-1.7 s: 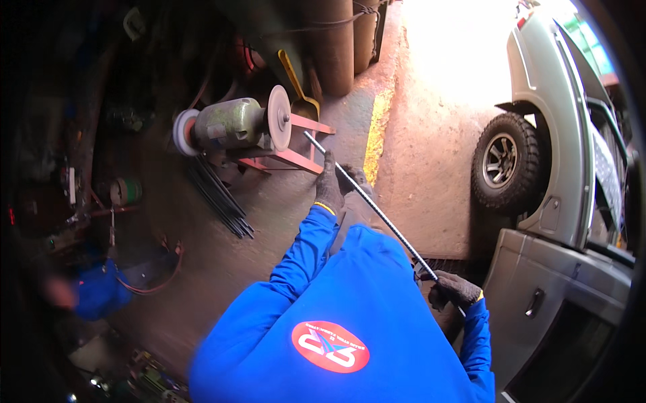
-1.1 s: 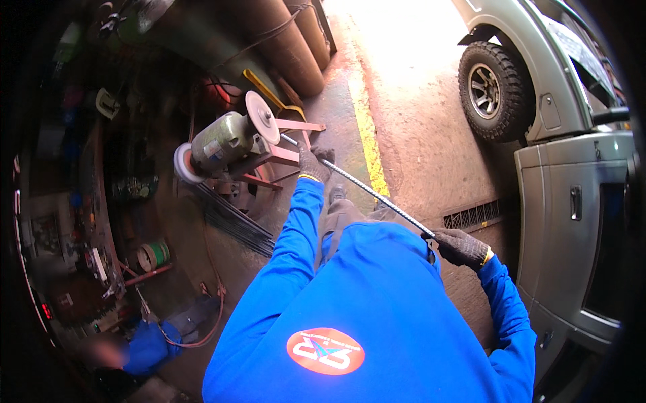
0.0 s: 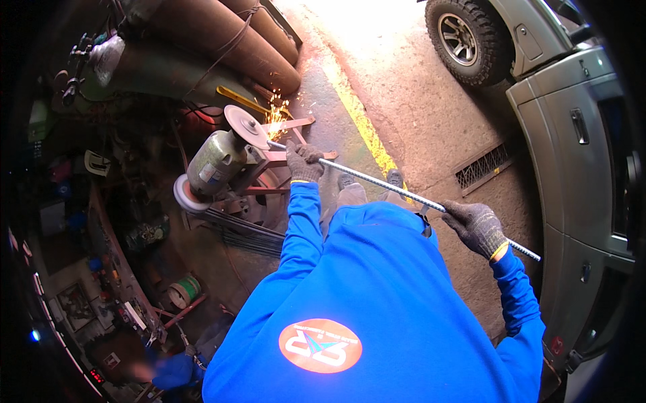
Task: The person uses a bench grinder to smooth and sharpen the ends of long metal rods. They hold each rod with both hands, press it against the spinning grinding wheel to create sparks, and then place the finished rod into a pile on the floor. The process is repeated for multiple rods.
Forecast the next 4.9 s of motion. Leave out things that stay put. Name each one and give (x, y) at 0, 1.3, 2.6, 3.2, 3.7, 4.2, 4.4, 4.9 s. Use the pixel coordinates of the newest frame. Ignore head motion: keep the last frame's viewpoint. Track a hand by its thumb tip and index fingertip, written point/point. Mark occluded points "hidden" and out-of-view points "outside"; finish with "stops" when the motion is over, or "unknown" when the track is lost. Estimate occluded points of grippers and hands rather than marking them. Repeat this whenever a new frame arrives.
long ribbed steel rod: (392, 187) (403, 183) (410, 162) (404, 167) (408, 161) (427, 159) (430, 153) (436, 161)
left hand: (285, 141)/(296, 153) (284, 138)/(293, 152) (281, 136)/(287, 132) (285, 139)/(296, 134) (382, 134)/(394, 139) (438, 158)/(435, 155) (451, 153)/(445, 152) (414, 120)/(418, 141)
right hand: (447, 217)/(446, 207) (461, 209)/(447, 189) (448, 178)/(468, 180) (454, 185)/(461, 179) (462, 194)/(463, 188) (459, 190)/(459, 185) (459, 191)/(459, 186) (459, 154)/(460, 151)

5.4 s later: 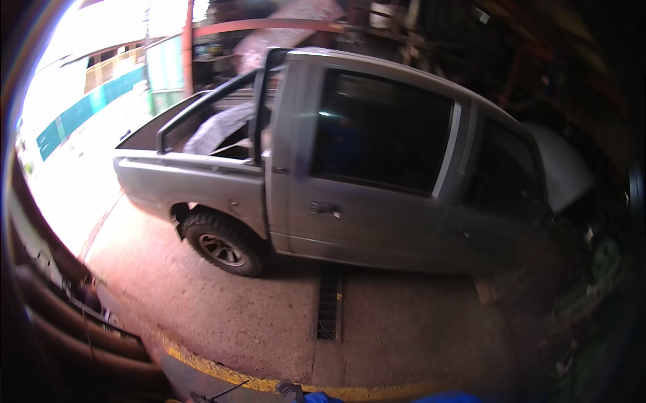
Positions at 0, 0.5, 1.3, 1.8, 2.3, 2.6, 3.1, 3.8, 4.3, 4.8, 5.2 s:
long ribbed steel rod: (228, 391) (214, 389) (195, 386) (186, 384) (186, 385) (184, 384) (185, 384) (179, 386) (227, 334) (229, 367) (215, 386)
left hand: (213, 368)/(221, 368) outside/(186, 401) outside outside outside outside outside (158, 402)/(163, 401) (228, 372)/(229, 366) (230, 375)/(228, 366) (223, 385)/(222, 379)
right hand: (133, 370)/(132, 368) (199, 331)/(200, 327) (207, 370)/(216, 362) (187, 374)/(194, 361) (186, 377)/(192, 365) (184, 376)/(189, 363) (185, 376)/(190, 363) (195, 366)/(199, 358) (219, 303)/(228, 316) (270, 347)/(277, 363) (287, 375)/(275, 353)

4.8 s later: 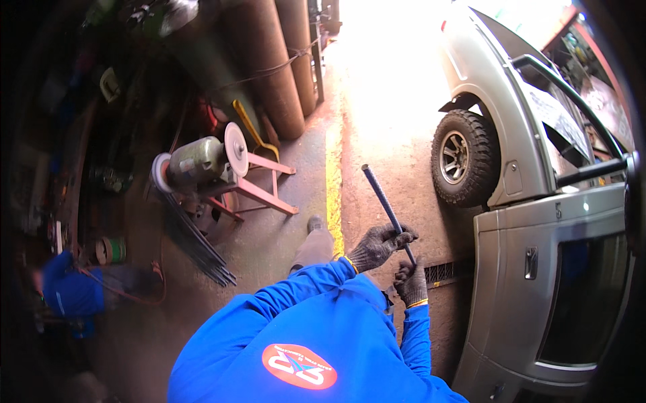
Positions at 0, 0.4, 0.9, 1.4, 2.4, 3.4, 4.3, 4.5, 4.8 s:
long ribbed steel rod: (397, 226) (395, 230) (313, 217) (309, 235) (327, 227) (314, 233) (327, 241) stops
left hand: (405, 238)/(411, 232) (403, 241)/(405, 236) (299, 183)/(305, 193) (263, 186)/(277, 193) (295, 179)/(299, 187) (267, 186)/(280, 191) (267, 181)/(275, 192) stops
right hand: (421, 256)/(406, 266) (390, 275)/(409, 258) (372, 285)/(369, 289) (362, 284)/(357, 296) (375, 278)/(372, 292) (368, 286)/(370, 293) (364, 280)/(375, 283) (365, 280)/(376, 283) (367, 279)/(377, 277)

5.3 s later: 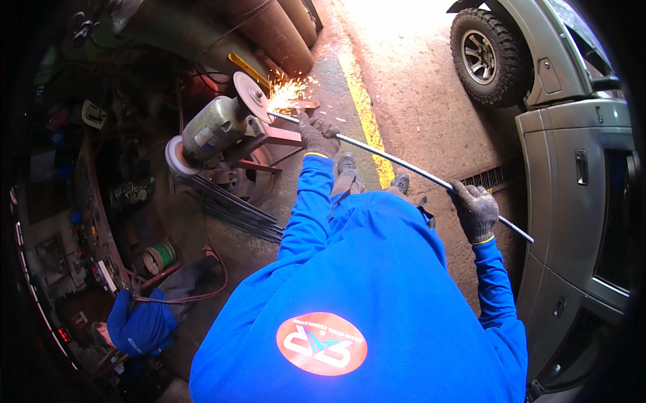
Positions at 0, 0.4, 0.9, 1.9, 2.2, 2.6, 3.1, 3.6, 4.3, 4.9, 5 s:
long ribbed steel rod: (402, 163) (406, 157) (394, 165) (403, 160) (406, 158) (400, 164) (400, 156) (415, 130) (391, 129) (375, 90) (374, 89)
left hand: (298, 112)/(311, 128) (304, 113)/(313, 127) (309, 115)/(318, 125) (310, 113)/(312, 126) (309, 113)/(311, 127) (311, 114)/(315, 128) (313, 111)/(318, 131) (430, 113)/(438, 134) (334, 99)/(343, 111) (304, 100)/(305, 112) (303, 102)/(304, 113)
right hand: (454, 194)/(458, 188) (467, 174)/(475, 161) (448, 195)/(447, 211) (451, 189)/(458, 184) (459, 180)/(463, 179) (444, 194)/(453, 198) (454, 187)/(463, 181) (462, 189)/(464, 184) (455, 153)/(463, 152) (433, 82)/(446, 78) (431, 79)/(443, 74)

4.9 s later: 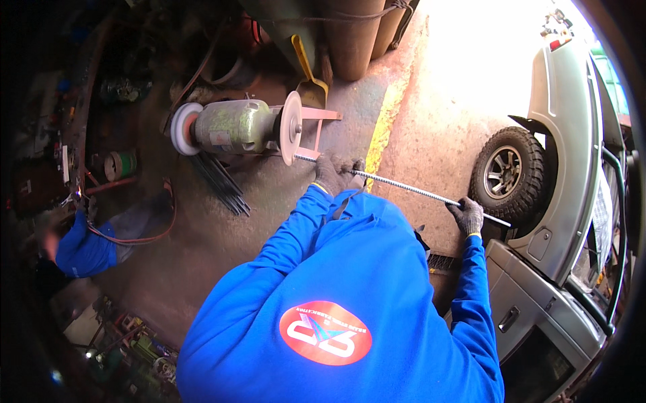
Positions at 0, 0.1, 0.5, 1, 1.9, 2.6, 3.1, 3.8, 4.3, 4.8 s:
long ribbed steel rod: (400, 185) (400, 185) (401, 187) (403, 188) (404, 190) (403, 192) (391, 201) (382, 240) (310, 239) (272, 221)
left hand: (335, 151)/(329, 166) (333, 151)/(327, 165) (333, 153)/(327, 169) (331, 155)/(328, 171) (331, 153)/(327, 169) (330, 154)/(327, 168) (358, 170)/(360, 182) (383, 315)/(385, 306) (258, 308)/(262, 302) (257, 301)/(263, 300)
right hand: (448, 207)/(461, 209) (449, 203)/(462, 205) (451, 203)/(464, 203) (452, 205)/(465, 205) (453, 209)/(466, 210) (451, 213)/(464, 214) (438, 243)/(443, 243) (421, 274)/(420, 273) (392, 269)/(401, 267) (295, 253)/(307, 252)

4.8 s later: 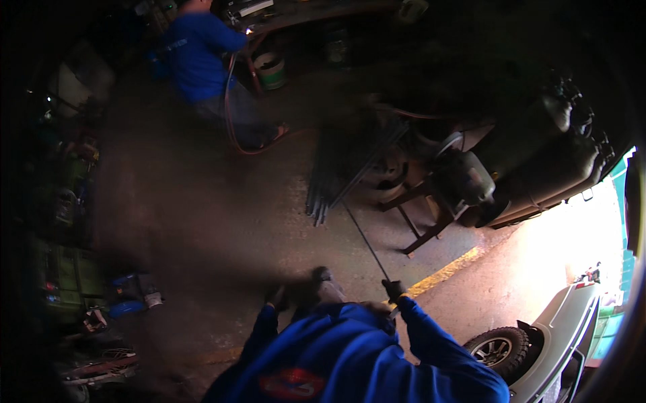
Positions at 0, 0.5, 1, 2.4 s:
long ribbed steel rod: (369, 247) (337, 181) (330, 144) (342, 140)
left hand: (279, 287)/(285, 292) (256, 298)/(264, 302) (281, 259)/(289, 263) (266, 247)/(273, 258)
right hand: (379, 282)/(383, 290) (341, 189)/(343, 192) (329, 141)/(329, 141) (370, 168)/(376, 170)

